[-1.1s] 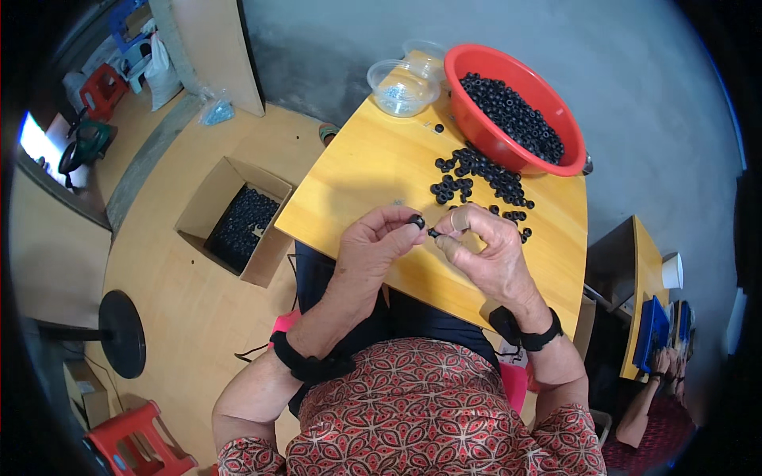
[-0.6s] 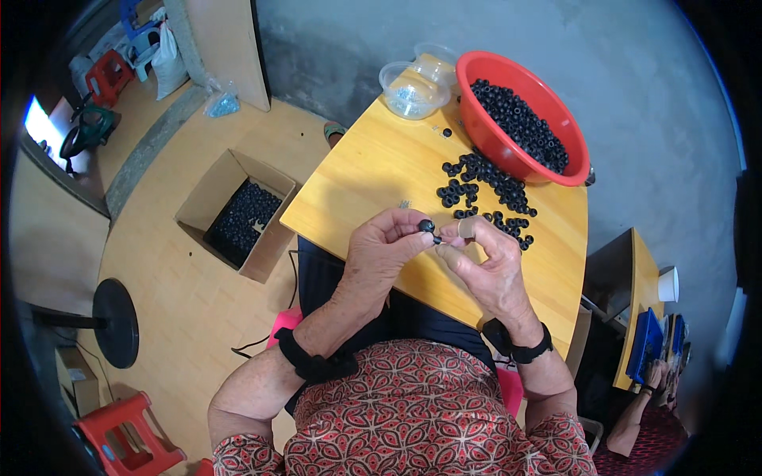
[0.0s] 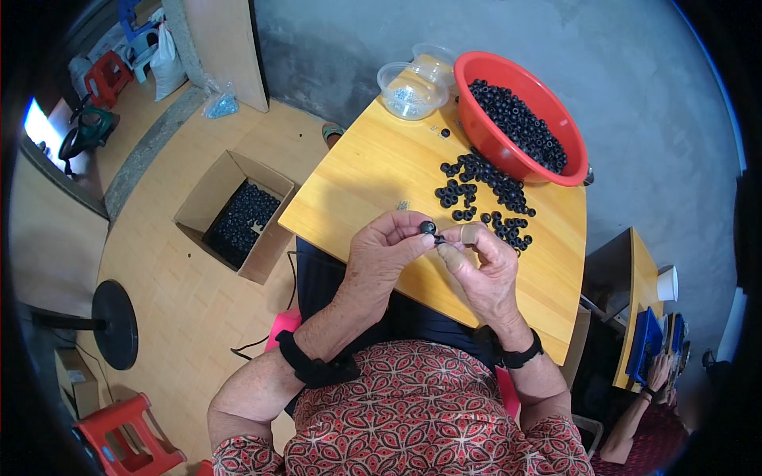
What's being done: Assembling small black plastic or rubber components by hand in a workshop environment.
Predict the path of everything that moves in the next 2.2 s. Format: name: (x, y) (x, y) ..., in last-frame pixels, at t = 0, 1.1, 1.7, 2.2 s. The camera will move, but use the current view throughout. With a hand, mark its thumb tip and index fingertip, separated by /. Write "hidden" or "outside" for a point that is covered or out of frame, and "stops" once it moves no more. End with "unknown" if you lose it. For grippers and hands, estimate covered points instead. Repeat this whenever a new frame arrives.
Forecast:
round black ring cap: hidden (434, 231) (438, 237) (437, 247)
right hand: (443, 249)/(447, 240) (458, 243)/(459, 232) (460, 243)/(461, 236) (462, 255)/(457, 247)

